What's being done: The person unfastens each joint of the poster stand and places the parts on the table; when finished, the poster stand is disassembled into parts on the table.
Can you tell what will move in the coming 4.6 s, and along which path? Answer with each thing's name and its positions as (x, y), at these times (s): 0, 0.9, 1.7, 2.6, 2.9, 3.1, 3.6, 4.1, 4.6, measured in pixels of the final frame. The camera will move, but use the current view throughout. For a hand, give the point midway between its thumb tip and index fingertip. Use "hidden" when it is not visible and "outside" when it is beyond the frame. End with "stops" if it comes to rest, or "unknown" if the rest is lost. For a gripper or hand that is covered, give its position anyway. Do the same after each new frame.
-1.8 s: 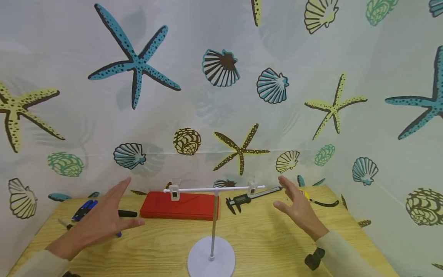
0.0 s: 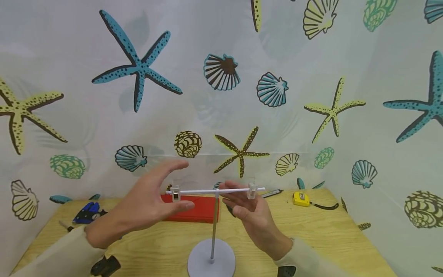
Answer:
left hand: (185, 178) (198, 183) (203, 190) stops
right hand: (217, 188) (203, 190) (202, 190) (204, 193) stops

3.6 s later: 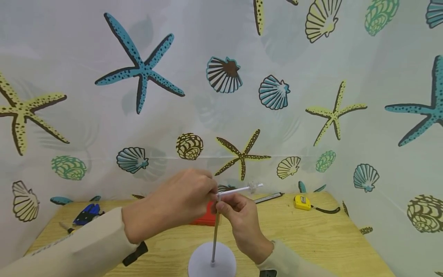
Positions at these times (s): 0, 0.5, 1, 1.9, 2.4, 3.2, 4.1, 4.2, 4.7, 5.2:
white crossbar with clear clips: (219, 195) (218, 194) (217, 196) (222, 194) (219, 177) (208, 178) (192, 199) (192, 202) (187, 222) (183, 239)
left hand: (202, 195) (203, 194) (203, 194) (198, 191) (201, 175) (192, 184) (183, 202) (182, 205) (178, 221) (175, 236)

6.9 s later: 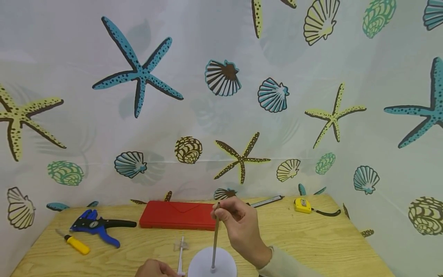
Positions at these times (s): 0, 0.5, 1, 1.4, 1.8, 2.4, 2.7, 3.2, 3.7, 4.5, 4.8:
white crossbar with clear clips: (180, 269) (180, 270) (183, 246) stops
right hand: (205, 203) (205, 202) (205, 202) (201, 216) (201, 235) (198, 245) stops

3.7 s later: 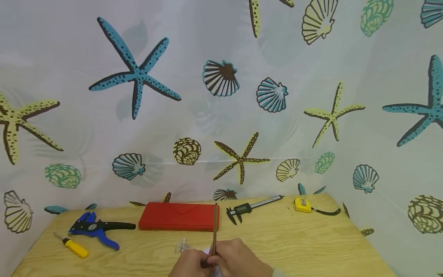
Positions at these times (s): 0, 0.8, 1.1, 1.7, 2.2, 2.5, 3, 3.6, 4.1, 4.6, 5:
thin metal stand pole: (215, 236) (215, 236) (215, 236) (216, 235) (216, 236) (216, 236) (216, 237) (216, 236) (216, 234) (231, 213) (248, 186)
right hand: (197, 246) (198, 246) (198, 246) (197, 246) (198, 246) (198, 246) (198, 245) (199, 243) (199, 241) (205, 224) (223, 201)

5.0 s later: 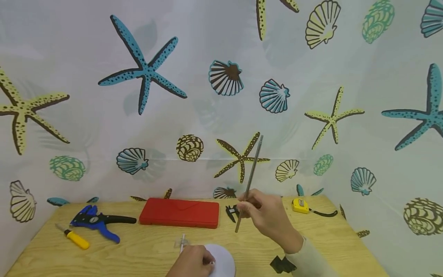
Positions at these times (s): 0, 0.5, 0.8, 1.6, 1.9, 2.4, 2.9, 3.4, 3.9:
thin metal stand pole: (249, 184) (253, 190) (255, 197) (248, 233) (246, 241) (241, 248) (238, 252) stops
right hand: (225, 198) (232, 199) (234, 204) (232, 237) (230, 245) (228, 254) (229, 257) stops

